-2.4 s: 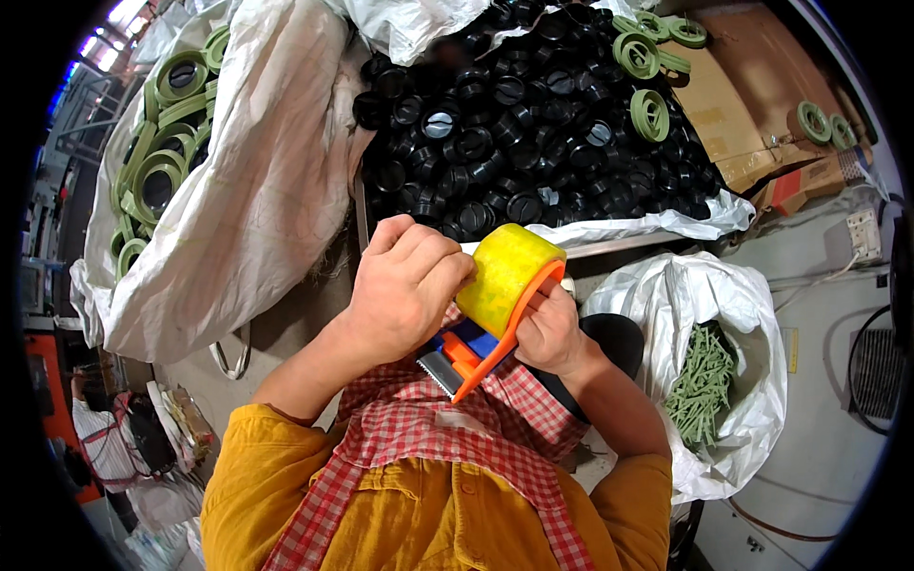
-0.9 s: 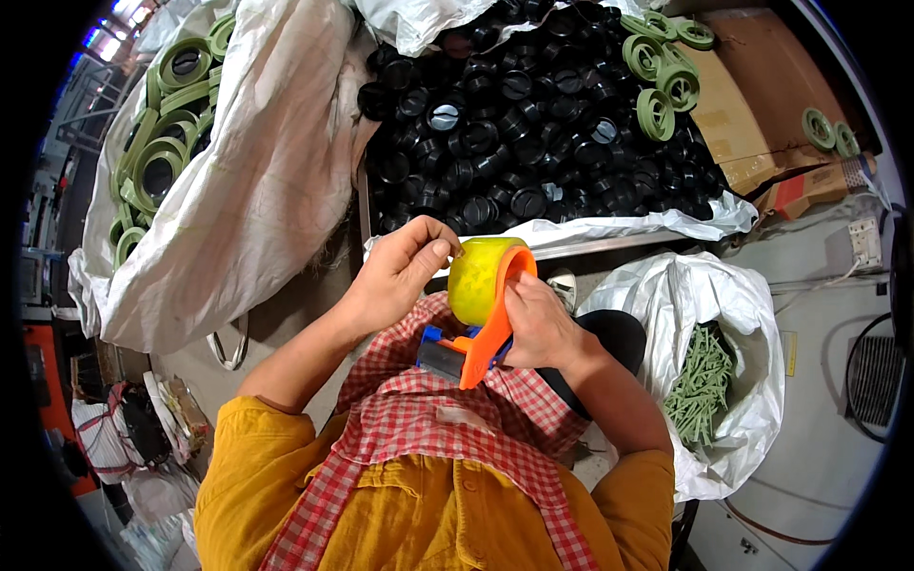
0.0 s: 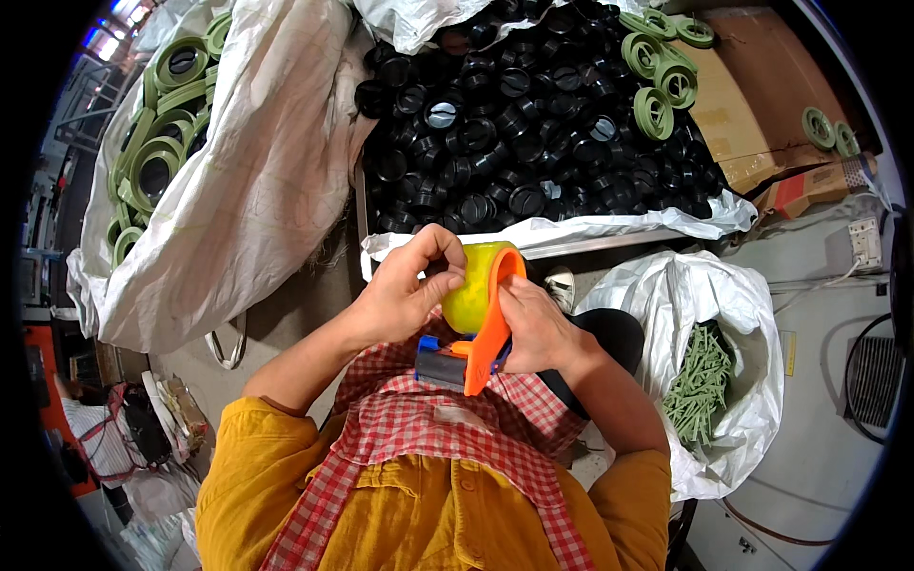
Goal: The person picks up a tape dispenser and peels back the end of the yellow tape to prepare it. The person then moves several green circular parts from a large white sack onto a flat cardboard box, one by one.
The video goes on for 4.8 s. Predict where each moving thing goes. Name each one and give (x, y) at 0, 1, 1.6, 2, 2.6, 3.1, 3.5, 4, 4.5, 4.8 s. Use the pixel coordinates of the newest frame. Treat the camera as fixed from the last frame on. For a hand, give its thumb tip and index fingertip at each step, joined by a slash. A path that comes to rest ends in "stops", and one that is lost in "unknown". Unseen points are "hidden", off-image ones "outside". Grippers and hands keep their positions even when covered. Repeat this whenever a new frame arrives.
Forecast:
orange and blue tape dispenser with yellow tape: (474, 310) (477, 300) (477, 297) (475, 299) (471, 310) (472, 301) (470, 303) (486, 293) (484, 301) (484, 305)
left hand: (457, 278)/(452, 262) (462, 278)/(465, 264) (457, 274)/(458, 266) (460, 280)/(459, 273) (469, 276)/(454, 269) (467, 249)/(474, 246) (468, 275)/(464, 260) (450, 243)/(444, 235) (413, 239)/(412, 249) (416, 273)/(406, 258)
right hand: (477, 352)/(485, 304) (477, 342)/(483, 289) (480, 338)/(485, 282) (479, 342)/(481, 285) (480, 374)/(472, 306) (475, 348)/(472, 286) (475, 360)/(475, 296) (480, 348)/(477, 283) (476, 343)/(473, 293) (479, 341)/(473, 294)

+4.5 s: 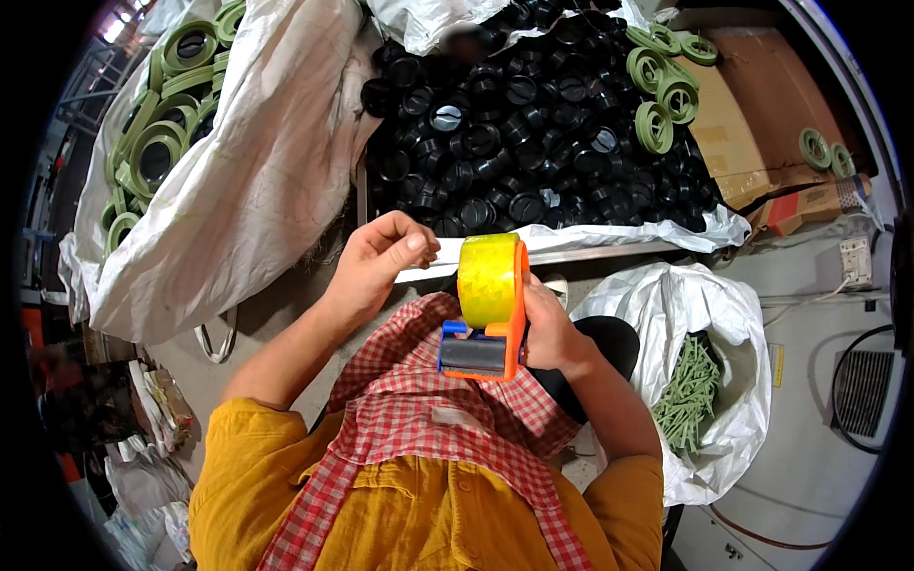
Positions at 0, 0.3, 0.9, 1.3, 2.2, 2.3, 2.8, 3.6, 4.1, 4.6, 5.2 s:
orange and blue tape dispenser with yellow tape: (487, 304) (488, 308) (496, 310) (507, 309) (491, 308) (492, 309) (489, 321) (479, 329) (483, 331) stops
left hand: (422, 239)/(420, 249) (419, 274)/(410, 258) (401, 309)/(395, 299) (391, 291)/(376, 300) (465, 314)/(472, 295) (469, 311)/(473, 291) (448, 316)/(447, 253) (446, 300)/(447, 277) (456, 304)/(455, 288) stops
right hand: (478, 345)/(478, 296) (480, 343)/(477, 297) (487, 341)/(487, 289) (492, 335)/(491, 297) (479, 345)/(486, 286) (477, 352)/(488, 283) (488, 324)/(475, 286) (490, 344)/(473, 322) (483, 340)/(462, 315) (487, 342)/(465, 320) (487, 351)/(470, 323)

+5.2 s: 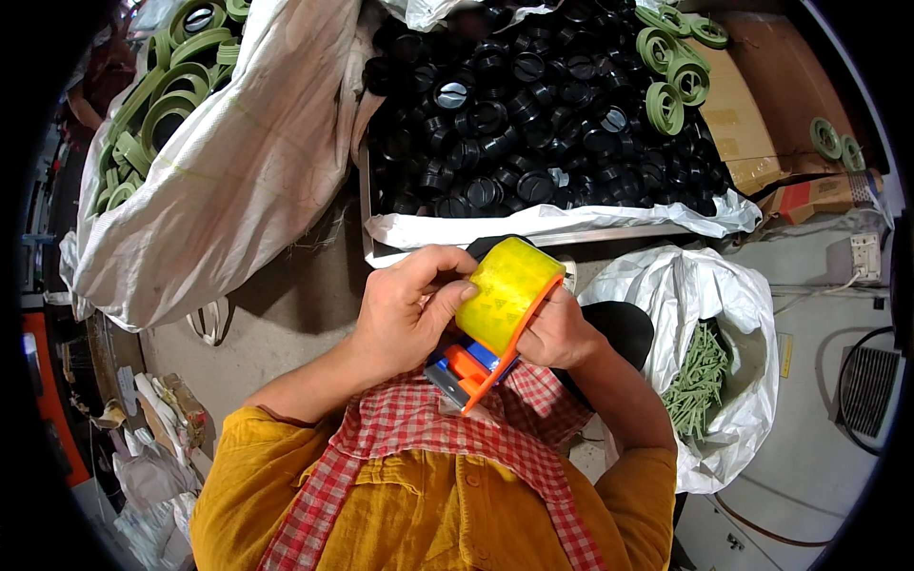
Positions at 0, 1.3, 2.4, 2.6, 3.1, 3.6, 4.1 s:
left hand: (470, 288)/(469, 272) (471, 283)/(467, 274) (440, 292)/(437, 282) (442, 287)/(439, 277) (442, 269)/(444, 260) (449, 272)/(452, 255) (447, 273)/(439, 259)
right hand: (498, 336)/(480, 307) (497, 331)/(475, 304) (507, 342)/(484, 323) (504, 337)/(492, 321) stops

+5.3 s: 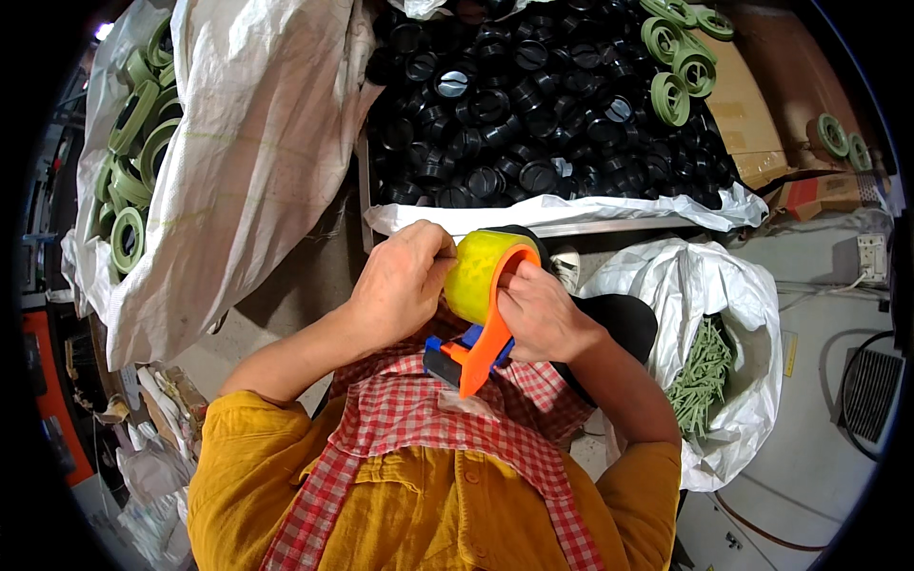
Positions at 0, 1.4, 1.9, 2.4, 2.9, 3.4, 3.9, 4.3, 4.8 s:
orange and blue tape dispenser with yellow tape: (481, 305) (488, 301) (485, 295) (485, 298) (487, 301) (492, 292) (525, 286) (534, 297) (541, 300)
left hand: (446, 263)/(441, 250) (455, 272)/(449, 264) (455, 262)/(458, 247) (464, 277)/(464, 269) (466, 283)/(464, 272) (478, 272)/(473, 260) (500, 313)/(504, 305) (501, 351)/(509, 344) (508, 374)/(525, 363)
right hand: (497, 330)/(485, 301) (482, 334)/(474, 289) (485, 329)/(487, 291) (472, 336)/(467, 288) (475, 342)/(470, 299) (483, 331)/(474, 298) (503, 328)/(500, 275) (507, 334)/(504, 287) (511, 324)/(507, 281)

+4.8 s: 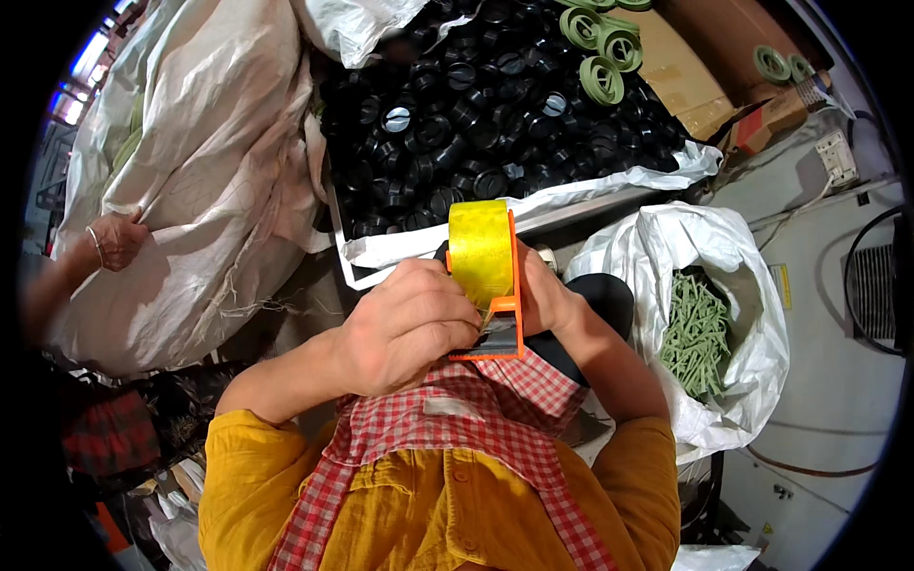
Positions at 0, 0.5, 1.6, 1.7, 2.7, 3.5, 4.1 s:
orange and blue tape dispenser with yellow tape: (484, 278) (502, 259) (700, 251) (689, 246) (536, 69) (537, 84) (537, 87)
green circular plastic part: (771, 64) (771, 64) (771, 64) (771, 64) (757, 38) (621, 3) (550, 9)
left hand: (459, 344)/(468, 329) (465, 389)/(474, 378) (527, 229)/(550, 216) (524, 217)/(545, 205) (529, 63)/(527, 54) (528, 78)/(529, 70) (531, 89)/(532, 76)
right hand: (472, 313)/(458, 273) (483, 291)/(477, 252) (637, 249)/(692, 210) (626, 250)/(686, 207) (733, 70)/(754, 71) (681, 12)/(685, 22) (792, 87)/(809, 88)

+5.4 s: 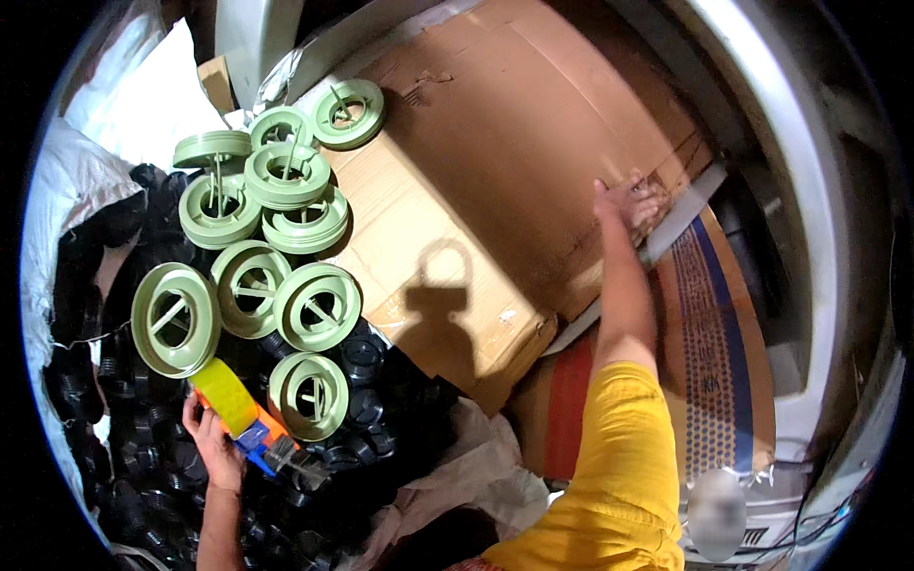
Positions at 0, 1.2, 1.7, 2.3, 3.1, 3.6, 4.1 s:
orange and blue tape dispenser with yellow tape: (241, 415) outside outside outside outside outside (219, 531)
left hand: (233, 424)/(228, 404) outside outside outside outside outside (253, 553)/(222, 540)
right hand: (595, 181)/(642, 174) outside outside outside outside outside outside

